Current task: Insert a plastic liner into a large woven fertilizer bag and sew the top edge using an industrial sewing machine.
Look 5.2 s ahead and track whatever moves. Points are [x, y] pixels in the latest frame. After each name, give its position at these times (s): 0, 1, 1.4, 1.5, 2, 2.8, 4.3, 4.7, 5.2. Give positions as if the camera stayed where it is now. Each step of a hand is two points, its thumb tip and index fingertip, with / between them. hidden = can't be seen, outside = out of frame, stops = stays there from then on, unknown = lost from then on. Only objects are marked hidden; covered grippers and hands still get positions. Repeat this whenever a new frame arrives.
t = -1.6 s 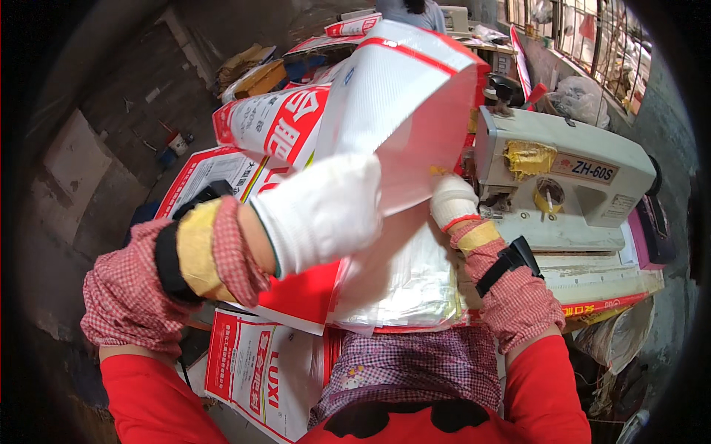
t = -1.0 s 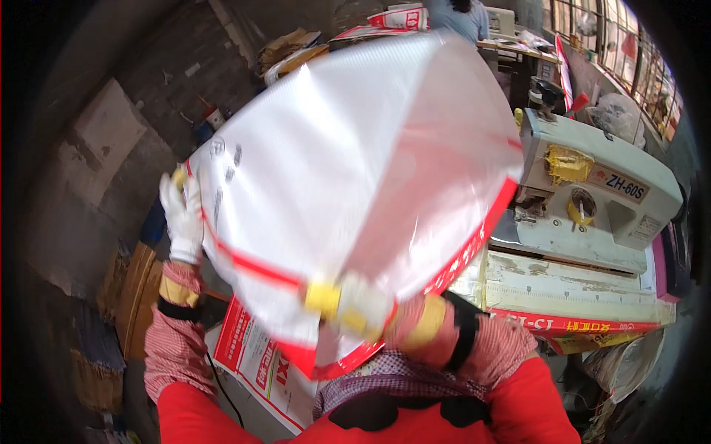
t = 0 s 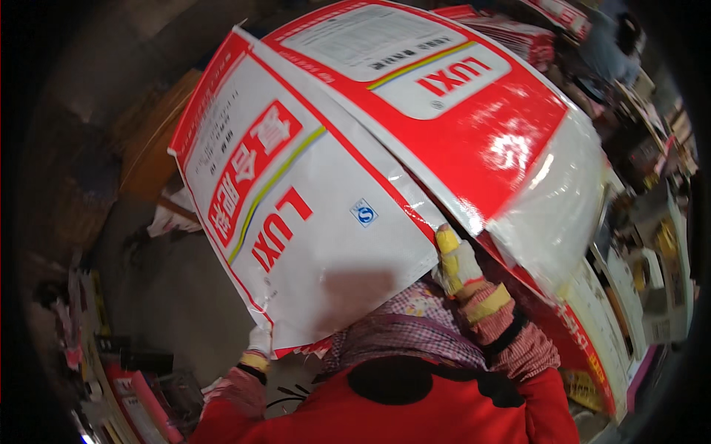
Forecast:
red and white lined fertilizer bag: [289, 200] [370, 244] stops
red and white lined fertilizer bag: [450, 105] [450, 105] [461, 104] [478, 102] [468, 98] [430, 125] [486, 159] [490, 174] [473, 170]
left hand: [270, 321]/[272, 325] [352, 205]/[347, 190] [518, 190]/[516, 175] [525, 175]/[518, 178] [535, 157]/[525, 160] [384, 286]/[389, 284] unknown
right hand: [441, 227]/[437, 242] [458, 273]/[447, 270] [553, 232]/[539, 231] [573, 206]/[558, 206] [519, 182]/[515, 186] [528, 145]/[534, 141] [551, 260]/[542, 245] [588, 276]/[604, 257] [585, 234]/[586, 229]

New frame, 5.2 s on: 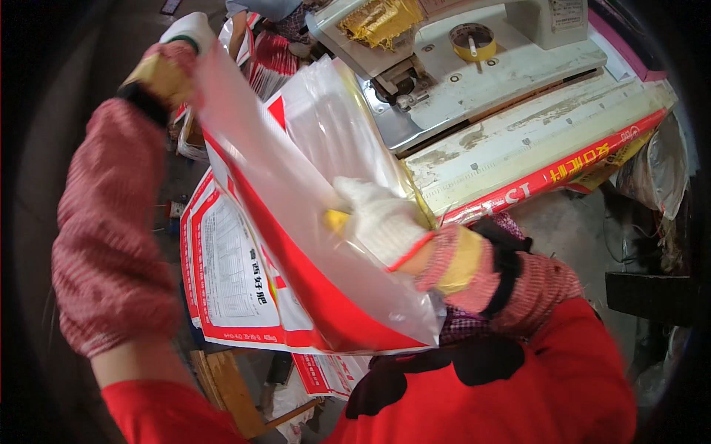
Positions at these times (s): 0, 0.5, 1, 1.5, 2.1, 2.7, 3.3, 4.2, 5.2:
red and white lined fertilizer bag: [294, 261] [352, 249] [341, 246] [338, 177] [343, 107] [334, 189] [306, 163] [310, 169] [307, 134]
left hand: [214, 41]/[206, 41] [356, 97]/[358, 93] [365, 115]/[365, 113] [263, 44]/[262, 41] [401, 252]/[402, 218] [461, 85]/[428, 81] [288, 181]/[290, 197] [409, 333]/[398, 309] [416, 274]/[404, 260]
right hand: [335, 210]/[339, 195] [485, 263]/[479, 245] [486, 277]/[498, 261] [376, 144]/[375, 125] [395, 131]/[389, 125] [381, 125]/[386, 119] [401, 139]/[396, 127] [410, 211]/[403, 198] [422, 136]/[433, 132]

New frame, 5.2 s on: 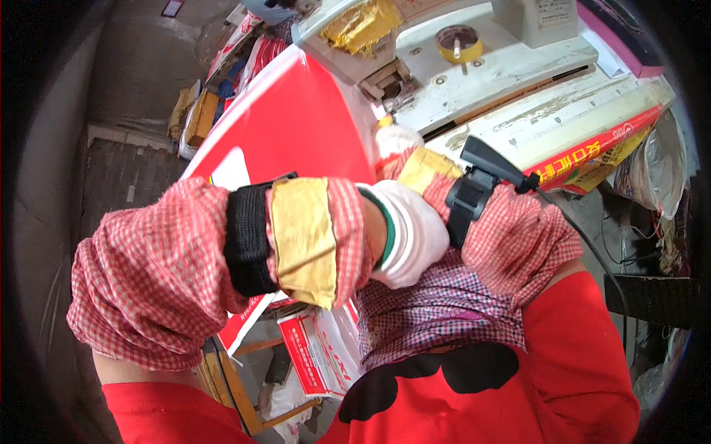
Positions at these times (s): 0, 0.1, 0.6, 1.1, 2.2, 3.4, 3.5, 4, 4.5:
red and white lined fertilizer bag: [294, 139] [284, 117] [277, 163] [279, 106] [228, 171] [155, 311] [173, 309] [232, 365] [257, 345]
left hand: [396, 276]/[385, 261] [378, 270]/[371, 251] [373, 320]/[370, 315] [303, 236]/[278, 214] [389, 216]/[386, 212] [241, 312]/[265, 296] [248, 305]/[262, 291] [328, 408]/[334, 398] [359, 399]/[371, 394]
right hand: [411, 139]/[422, 135] [410, 137]/[422, 134] [385, 147]/[396, 145] [395, 156]/[404, 155] [385, 143]/[390, 139] [277, 296]/[295, 288] [282, 317]/[294, 315] [342, 226]/[341, 236] [373, 258]/[376, 253]

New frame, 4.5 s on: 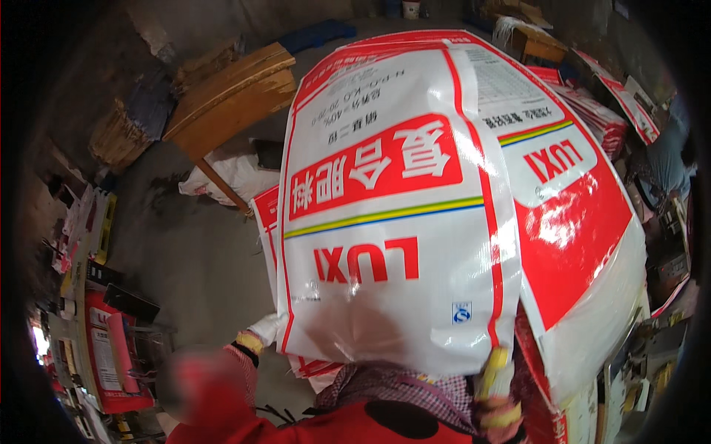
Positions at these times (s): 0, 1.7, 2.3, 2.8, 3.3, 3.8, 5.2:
red and white lined fertilizer bag: [383, 222] [334, 312] stops
red and white lined fertilizer bag: [555, 189] [555, 189] [564, 209] [558, 199] [565, 200] [560, 205] [535, 215]
left hand: [285, 314]/[293, 320] [428, 290]/[434, 274] [545, 303]/[545, 288] [557, 293]/[557, 284] [583, 289]/[583, 280] [575, 308]/[573, 301] [393, 363]/[405, 365]
right hand: [497, 345]/[492, 333] [463, 350]/[453, 334] [587, 350]/[580, 346] [563, 321]/[557, 322] [575, 312]/[576, 303] [585, 303]/[573, 309] [615, 277]/[612, 268]

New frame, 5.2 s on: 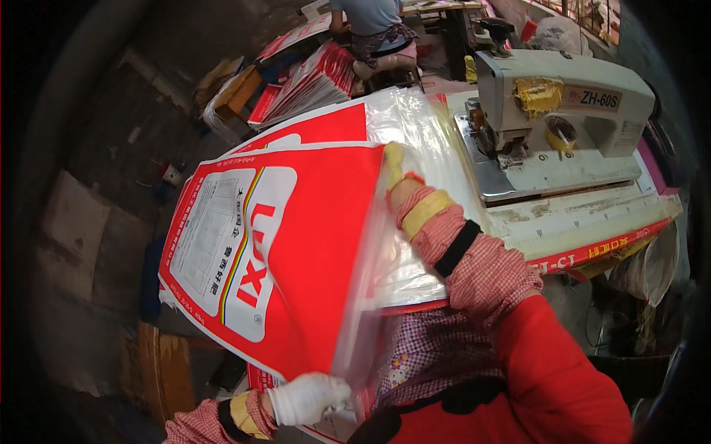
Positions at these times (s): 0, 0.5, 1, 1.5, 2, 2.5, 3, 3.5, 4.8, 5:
red and white lined fertilizer bag: [283, 255] [289, 290] [282, 304] [291, 244] [336, 271] [345, 282] [391, 287] [408, 276] [398, 225] [392, 151]
left hand: [330, 404]/[334, 398] [356, 188]/[362, 161] [337, 149]/[339, 144] [348, 12]/[335, 11] [376, 39]/[352, 31] [382, 41]/[372, 36] [438, 117]/[434, 117] [447, 140]/[452, 135] [504, 128]/[511, 120] [508, 265]/[526, 243]
right hand: [387, 158]/[385, 155] [321, 236]/[319, 220] [317, 268]/[308, 256] [341, 337]/[326, 318] [488, 242]/[513, 207] [462, 263]/[460, 254] [493, 278]/[483, 265] [543, 291]/[533, 290] [480, 180]/[474, 185] [459, 184]/[459, 181]

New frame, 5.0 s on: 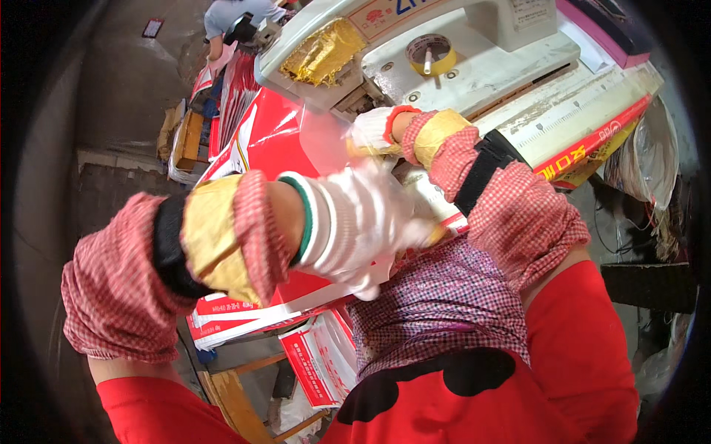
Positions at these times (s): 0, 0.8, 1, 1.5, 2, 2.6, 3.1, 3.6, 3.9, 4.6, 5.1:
red and white lined fertilizer bag: [289, 155] [295, 168] [304, 201] [271, 153] [304, 178] [274, 145] [273, 165] [290, 191] [258, 173] [246, 147] [203, 185]
left hand: [375, 257]/[403, 223] [395, 330]/[381, 312] [331, 257]/[314, 231] [376, 300]/[360, 277] [263, 262]/[261, 250] [347, 258]/[339, 244] [268, 291]/[236, 272] [445, 320]/[435, 310] [385, 274]/[401, 271] [368, 176]/[364, 175] [211, 268]/[213, 264]
right hand: [363, 158]/[369, 151] [377, 179]/[382, 171] [383, 176]/[390, 167] [387, 180]/[391, 181] [386, 181]/[392, 183] [368, 164]/[376, 168] [368, 171]/[377, 174] [313, 88]/[324, 91] [358, 138]/[366, 137] [370, 156]/[374, 151] [331, 159]/[336, 148]

